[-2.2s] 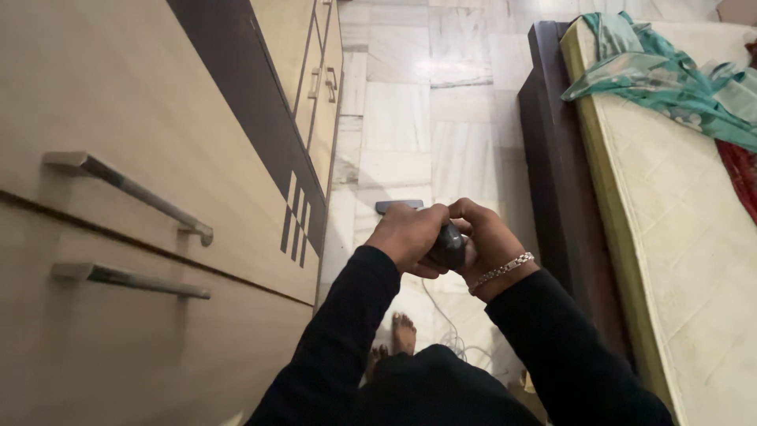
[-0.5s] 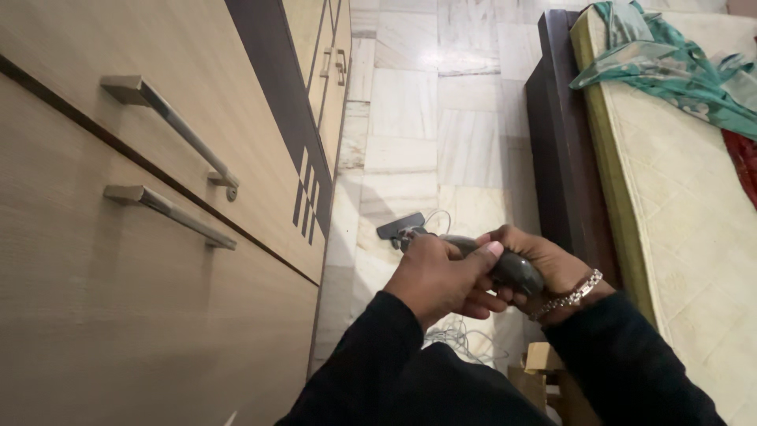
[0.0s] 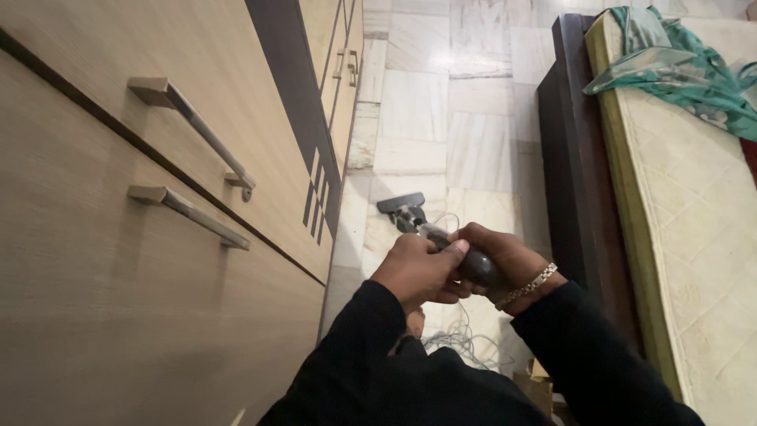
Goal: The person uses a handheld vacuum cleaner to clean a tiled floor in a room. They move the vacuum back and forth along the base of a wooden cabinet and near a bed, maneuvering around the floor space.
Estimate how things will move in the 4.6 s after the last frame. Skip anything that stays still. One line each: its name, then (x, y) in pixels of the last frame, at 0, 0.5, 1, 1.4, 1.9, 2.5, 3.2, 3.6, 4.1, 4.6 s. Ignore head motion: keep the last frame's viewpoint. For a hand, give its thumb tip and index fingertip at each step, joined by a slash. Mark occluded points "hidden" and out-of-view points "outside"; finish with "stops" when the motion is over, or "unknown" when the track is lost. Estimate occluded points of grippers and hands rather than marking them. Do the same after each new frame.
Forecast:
grey corded stick vacuum cleaner: (435, 234) (421, 213) (409, 188) (399, 175) (422, 182) (452, 195) (441, 161) (442, 144) (433, 140) (407, 118)
left hand: (462, 243)/(458, 261) (447, 224)/(447, 240) (431, 202)/(429, 218) (424, 200)/(421, 212) (460, 204)/(455, 214) (485, 207)/(470, 235) (466, 163)/(471, 177) (466, 151)/(469, 164) (451, 150)/(456, 163) (419, 128)/(424, 143)
right hand: (461, 229)/(452, 249) (446, 212)/(439, 226) (428, 186)/(423, 205) (410, 185)/(411, 202) (445, 188)/(442, 205) (484, 187)/(473, 213) (466, 157)/(454, 176) (462, 144)/(454, 163) (454, 143)/(441, 159) (425, 123)/(413, 142)

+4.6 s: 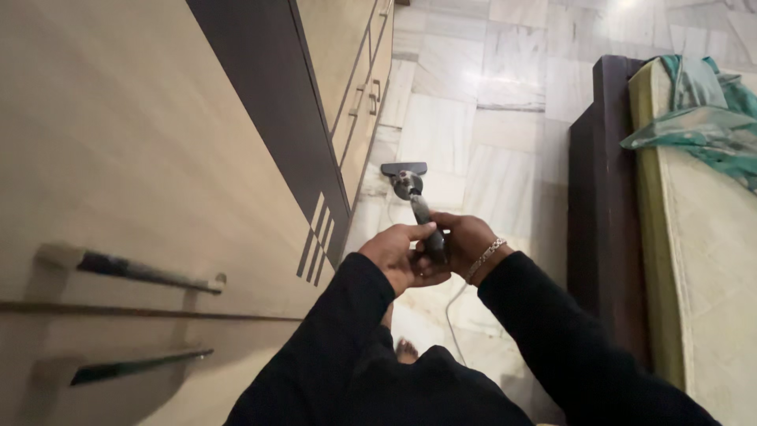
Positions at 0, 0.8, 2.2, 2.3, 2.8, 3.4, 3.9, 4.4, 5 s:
grey corded stick vacuum cleaner: (419, 206) (387, 157) (397, 102) (400, 100) (417, 75) (426, 60) (423, 28) (425, 1) outside
left hand: (430, 225)/(434, 240) (394, 185)/(397, 198) (397, 135)/(397, 142) (400, 138)/(397, 145) (421, 103)/(415, 114) (437, 70)/(427, 86) (435, 35)/(426, 58) (437, 7)/(424, 28) (434, 14)/(428, 29)
right hand: (439, 213)/(422, 232) (398, 174)/(378, 189) (401, 128)/(393, 133) (407, 125)/(398, 130) (421, 100)/(410, 104) (435, 98)/(429, 100) (434, 59)/(423, 67) (432, 28)/(424, 31) (433, 19)/(423, 21)

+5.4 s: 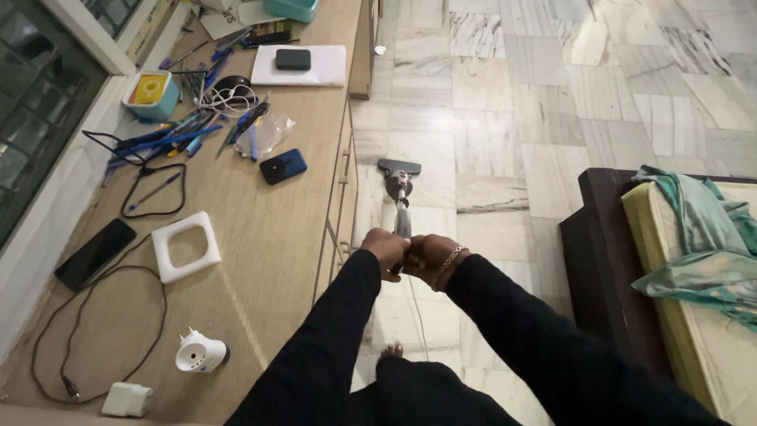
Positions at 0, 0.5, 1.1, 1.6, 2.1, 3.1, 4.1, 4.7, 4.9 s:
grey corded stick vacuum cleaner: (402, 213) (399, 238) (404, 272) (412, 307) (417, 347) outside outside outside outside
left hand: (409, 239)/(404, 248) (405, 265)/(389, 272) (418, 292)/(406, 307) (431, 333)/(417, 350) (438, 380)/(426, 399) outside outside outside outside
right hand: (408, 240)/(399, 248) (407, 255)/(398, 270) (412, 288)/(403, 298) (422, 326)/(412, 336) (432, 363)/(421, 379) outside outside outside outside

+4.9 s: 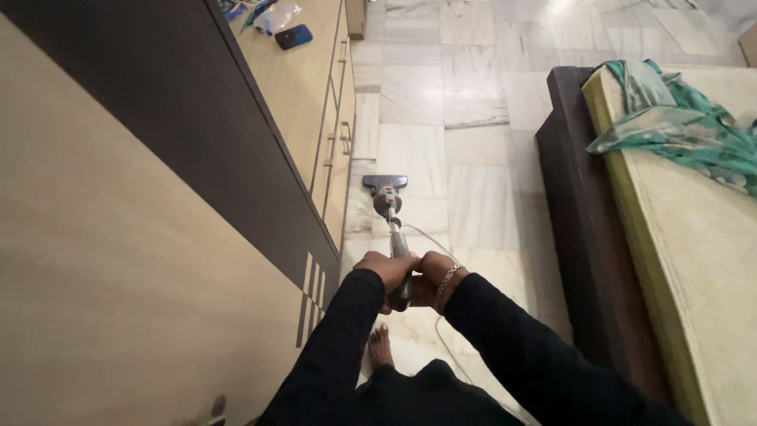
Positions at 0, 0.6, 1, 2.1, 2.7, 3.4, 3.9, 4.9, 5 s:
grey corded stick vacuum cleaner: (397, 237) (403, 271) (404, 303) (403, 397) outside outside outside outside outside
left hand: (417, 253)/(394, 275) (423, 296)/(392, 311) (427, 332)/(398, 351) outside outside outside outside outside outside
right hand: (413, 264)/(400, 270) (418, 300)/(400, 306) (422, 330)/(402, 336) (418, 415)/(401, 420) outside outside outside outside outside

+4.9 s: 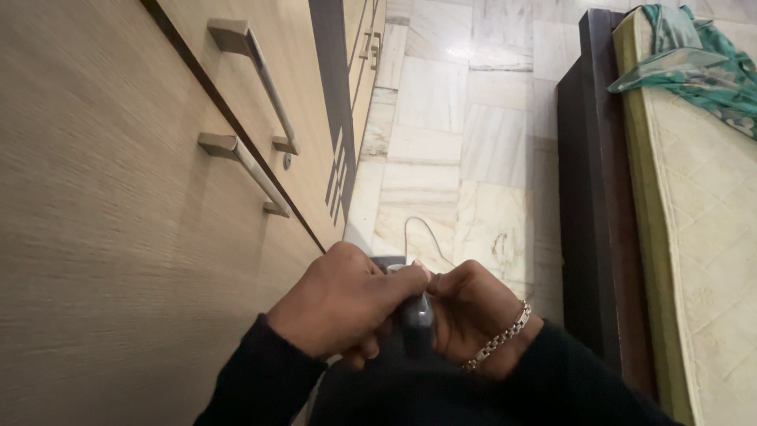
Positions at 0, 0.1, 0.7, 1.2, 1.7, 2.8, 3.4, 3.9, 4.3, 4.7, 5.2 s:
grey corded stick vacuum cleaner: (414, 308) (411, 311) (428, 298) (429, 286) (416, 286) (381, 232) (385, 236) (374, 268) (375, 270) (378, 275) (379, 267)
left hand: (420, 270)/(388, 325) (420, 275)/(386, 333) (427, 255)/(393, 320) (424, 246)/(398, 304) (421, 247)/(399, 288) (398, 256)/(383, 281) (400, 265)/(388, 271) (402, 289)/(377, 306) (413, 292)/(380, 318) (422, 311)/(397, 341) (420, 304)/(397, 328)
right hand: (434, 283)/(400, 288) (428, 288)/(393, 297) (403, 238)/(380, 272) (407, 229)/(378, 267) (404, 237)/(386, 253) (379, 234)/(365, 256) (386, 237)/(366, 260) (384, 259)/(362, 286) (389, 263)/(366, 292) (391, 280)/(367, 304) (382, 274)/(363, 296)

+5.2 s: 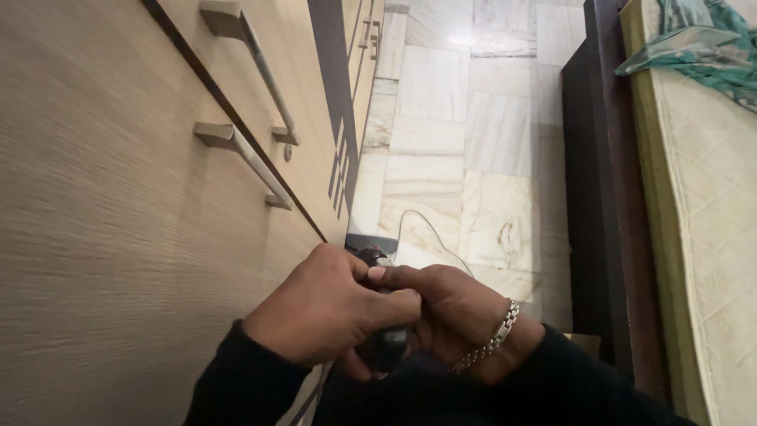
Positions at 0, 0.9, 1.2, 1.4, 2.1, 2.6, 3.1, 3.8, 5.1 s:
grey corded stick vacuum cleaner: (377, 263) (409, 280) (410, 271) (413, 281) (400, 215) (390, 209) (376, 181) (385, 161) (416, 98)
left hand: (418, 300)/(396, 324) (425, 233)/(405, 279) (426, 226)/(405, 265) (430, 239)/(409, 265) (421, 242)/(403, 246) (406, 242)/(393, 244) (395, 201)/(379, 212) (399, 182)/(384, 195) (426, 124)/(410, 143)
right hand: (380, 270)/(361, 292) (414, 230)/(377, 258) (422, 216)/(391, 231) (415, 221)/(386, 241) (407, 225)/(383, 239) (388, 218)/(380, 240) (377, 185)/(367, 205) (383, 160)/(375, 182) (412, 102)/(405, 123)

